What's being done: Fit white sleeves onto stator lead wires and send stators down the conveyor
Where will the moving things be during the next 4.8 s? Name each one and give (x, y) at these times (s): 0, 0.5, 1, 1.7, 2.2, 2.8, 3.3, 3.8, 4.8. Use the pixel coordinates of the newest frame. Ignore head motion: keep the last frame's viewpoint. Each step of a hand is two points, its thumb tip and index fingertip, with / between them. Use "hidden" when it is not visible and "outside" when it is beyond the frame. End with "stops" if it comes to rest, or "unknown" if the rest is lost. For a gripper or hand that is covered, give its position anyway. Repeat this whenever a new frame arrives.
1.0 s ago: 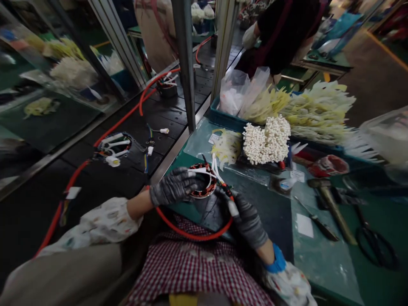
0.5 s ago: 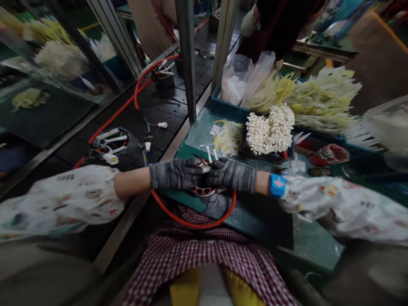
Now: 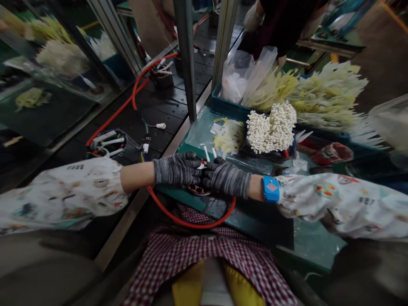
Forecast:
left hand: (194, 178)/(200, 187) (203, 192)/(207, 181) (222, 168)/(227, 166) (231, 188)/(234, 186) (231, 200)/(234, 186) (209, 133)/(207, 133) unknown
right hand: (202, 178)/(197, 184) (223, 189)/(222, 178) (228, 187)/(231, 179) (233, 209)/(235, 192) (236, 201)/(232, 197) (216, 189)/(213, 180) (205, 193)/(201, 184) (235, 179)/(231, 175) (197, 180)/(197, 173)

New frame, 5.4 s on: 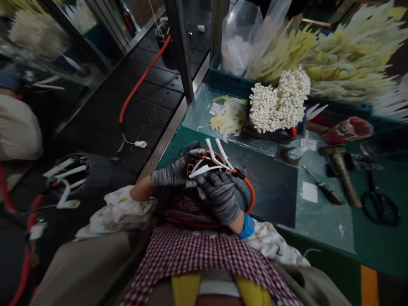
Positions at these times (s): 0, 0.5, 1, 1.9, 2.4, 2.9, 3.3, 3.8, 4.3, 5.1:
stator with red cable and white-sleeved leads: (201, 167) (203, 168) (213, 173) (215, 172) (220, 167) (219, 166) (218, 166) (210, 152) stops
left hand: (199, 181)/(206, 151) (200, 182)/(202, 152) (205, 186)/(211, 161) (213, 191)/(212, 161) unknown
right hand: (197, 184)/(193, 177) (206, 183)/(198, 178) (212, 185)/(211, 168) (213, 182)/(212, 166) (227, 177)/(222, 162) unknown

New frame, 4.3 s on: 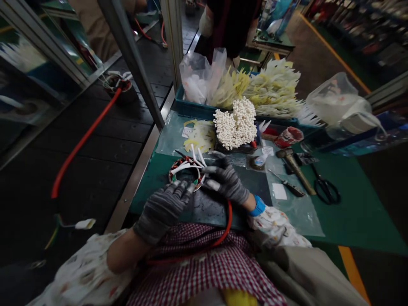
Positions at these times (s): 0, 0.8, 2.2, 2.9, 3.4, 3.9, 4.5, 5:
left hand: (179, 194)/(192, 186) (192, 188)/(192, 185) (196, 189)/(199, 184) stops
right hand: (208, 177)/(205, 169) (257, 145)/(258, 143) (194, 176)/(192, 178) (195, 189)/(194, 187) (186, 181)/(188, 182) unknown

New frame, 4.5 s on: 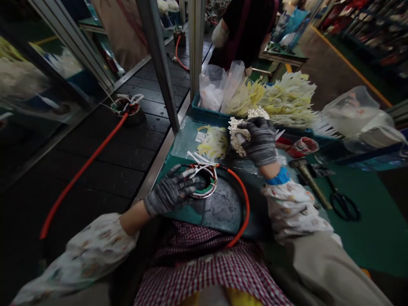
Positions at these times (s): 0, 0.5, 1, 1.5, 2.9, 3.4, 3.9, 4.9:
stator with red cable and white-sleeved leads: (201, 180) (200, 179) (202, 179) (201, 178) (202, 180) (198, 180) (200, 179) (202, 202)
small translucent glue bottle: (272, 170) (272, 170) (272, 170) (272, 170) (272, 170) (272, 170) (280, 169) (219, 215)
left hand: (193, 196)/(196, 190) (199, 194)/(197, 191) (199, 193)/(198, 192) (200, 198)/(202, 192) (201, 196)/(200, 194) (191, 201)/(186, 193) (198, 176)/(193, 168) (193, 213)/(193, 194)
right hand: (234, 137)/(235, 130) (241, 132)/(242, 131) (234, 190)/(238, 192) (204, 206)/(205, 199) (201, 210)/(202, 206) (250, 174)/(250, 173) (273, 165)/(277, 167) (210, 217)/(206, 213)

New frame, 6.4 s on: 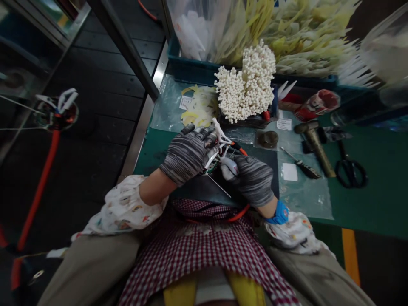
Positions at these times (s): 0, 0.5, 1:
small translucent glue bottle: (230, 167) (273, 144) (275, 137)
thin white cable tie: (219, 186) (227, 167) (217, 174)
thin white cable tie: hidden (207, 186) (188, 193)
left hand: (216, 149)/(219, 142) (209, 158)/(212, 136) (206, 164)/(200, 136)
right hand: (220, 163)/(224, 165) (269, 148)/(267, 140) unknown

